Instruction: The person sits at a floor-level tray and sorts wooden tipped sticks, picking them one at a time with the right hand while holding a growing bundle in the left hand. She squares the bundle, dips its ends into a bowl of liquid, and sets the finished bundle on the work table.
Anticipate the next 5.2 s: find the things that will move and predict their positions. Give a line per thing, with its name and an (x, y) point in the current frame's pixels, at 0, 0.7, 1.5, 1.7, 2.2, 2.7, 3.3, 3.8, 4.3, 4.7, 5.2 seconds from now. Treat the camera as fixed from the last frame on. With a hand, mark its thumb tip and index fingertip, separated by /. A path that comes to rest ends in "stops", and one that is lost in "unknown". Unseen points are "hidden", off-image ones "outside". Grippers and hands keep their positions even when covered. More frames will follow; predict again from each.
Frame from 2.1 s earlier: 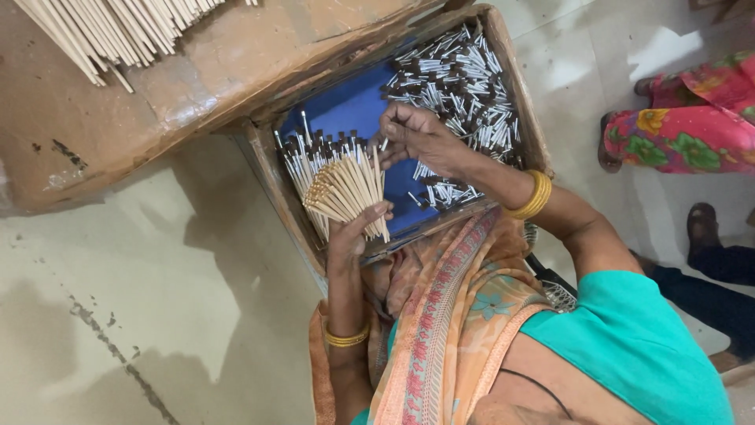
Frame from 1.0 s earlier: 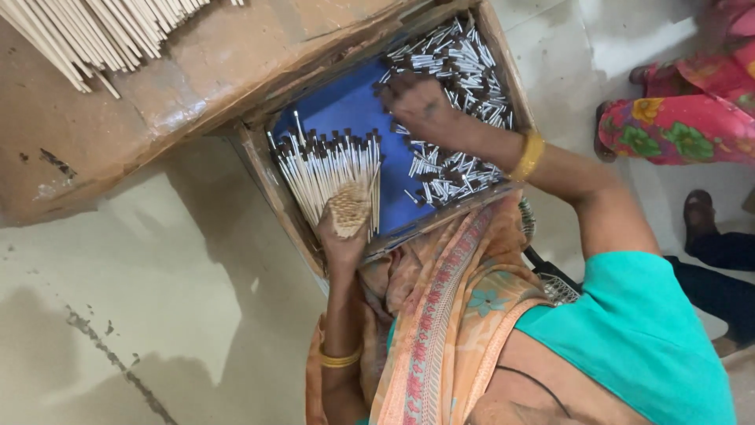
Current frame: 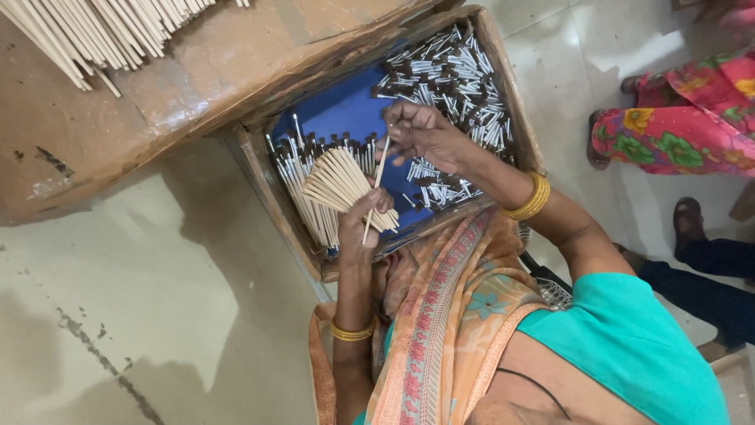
bundle of plain wooden sticks: (343, 188) (343, 217) (342, 194) (377, 204) (330, 213) (342, 189) (352, 209) (329, 200) (350, 203) (330, 221) (333, 199)
tipped wooden stick: (379, 177) (382, 215) hidden hidden hidden hidden hidden hidden hidden hidden hidden
tipped wooden stick: hidden hidden (380, 187) (390, 172) (384, 193) hidden hidden hidden hidden hidden hidden
left hand: (378, 193)/(374, 182) (373, 227)/(340, 209) (374, 203)/(372, 191) (386, 204)/(377, 193) (356, 222)/(326, 216) (376, 194)/(374, 184) (371, 215)/(358, 206) (367, 203)/(360, 194) (378, 206)/(370, 196) (357, 227)/(344, 224) (368, 199)/(363, 191)
right hand: (394, 127)/(386, 123) (382, 122)/(395, 121) (395, 138)/(395, 140) (391, 151)/(393, 154) (389, 108)/(379, 83) (396, 122)/(394, 126) (389, 124)/(379, 106) (385, 127)/(382, 130) (393, 146)/(390, 152) (410, 86)/(399, 77) (397, 118)/(388, 115)

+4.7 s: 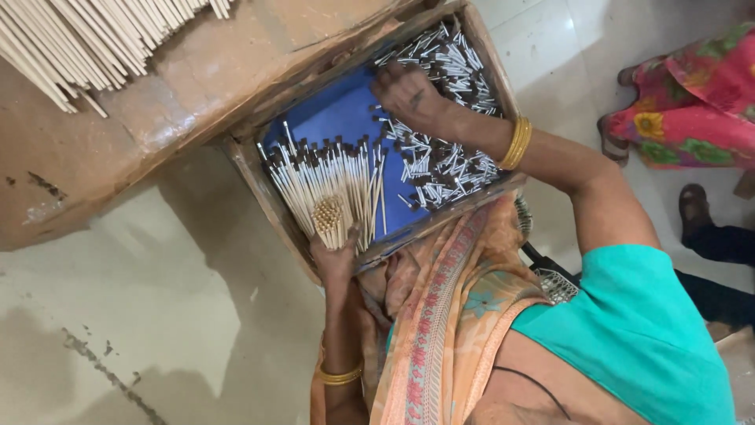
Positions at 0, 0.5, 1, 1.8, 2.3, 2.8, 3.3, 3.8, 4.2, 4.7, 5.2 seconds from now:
bundle of plain wooden sticks: (330, 221) (331, 199) (340, 192) (336, 216) (336, 198) (336, 201) (341, 210) (340, 221) (337, 199) (378, 209) (330, 213)
tipped wooden stick: hidden hidden hidden hidden hidden hidden hidden hidden (373, 191) (380, 172) hidden
left hand: (357, 226)/(344, 223) (365, 197)/(360, 189) (373, 197)/(369, 188) (358, 221)/(347, 214) (371, 201)/(364, 191) (375, 206)/(371, 196) (377, 211)/(368, 199) (360, 222)/(351, 217) (372, 199)/(367, 190) (383, 209)/(371, 197) (354, 221)/(345, 217)
right hand: (402, 83)/(391, 75) (390, 116)/(381, 113) (393, 132)/(386, 125) (400, 86)/(389, 78) (387, 119)/(386, 127) (392, 133)/(392, 137) (388, 157)/(384, 159) (380, 105)/(376, 86) (388, 126)/(386, 131) (387, 135)/(385, 139) (411, 72)/(387, 63)

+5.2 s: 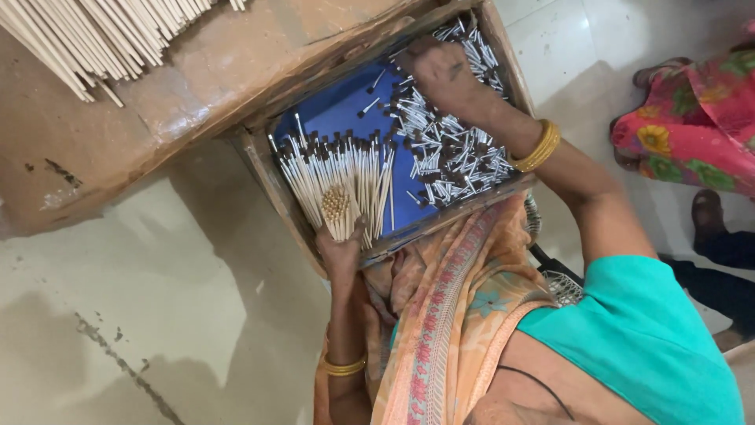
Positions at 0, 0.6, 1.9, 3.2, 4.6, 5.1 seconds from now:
tipped wooden stick: hidden hidden hidden (366, 199) (391, 189) hidden
tipped wooden stick: hidden hidden hidden hidden (362, 193) (381, 193)
left hand: (361, 218)/(351, 214) (363, 200)/(359, 194) (375, 203)/(371, 193) (366, 207)/(357, 197) (367, 206)/(348, 198) (378, 211)/(373, 202)
right hand: (421, 68)/(397, 59) (372, 122)/(370, 123) (391, 137)/(383, 135) (392, 107)/(389, 108) (390, 109)/(389, 107) (395, 138)/(395, 140)

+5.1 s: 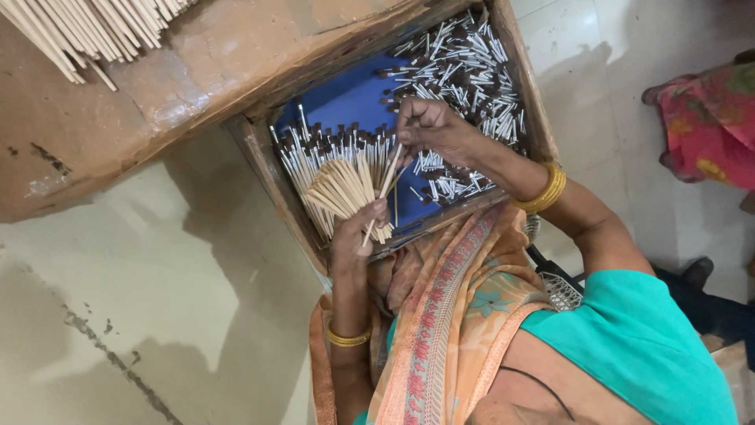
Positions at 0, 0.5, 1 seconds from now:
bundle of plain wooden sticks: (343, 194) (363, 207) (358, 194)
right hand: (402, 130)/(403, 132) (390, 113)/(395, 122) (405, 73)/(397, 69)

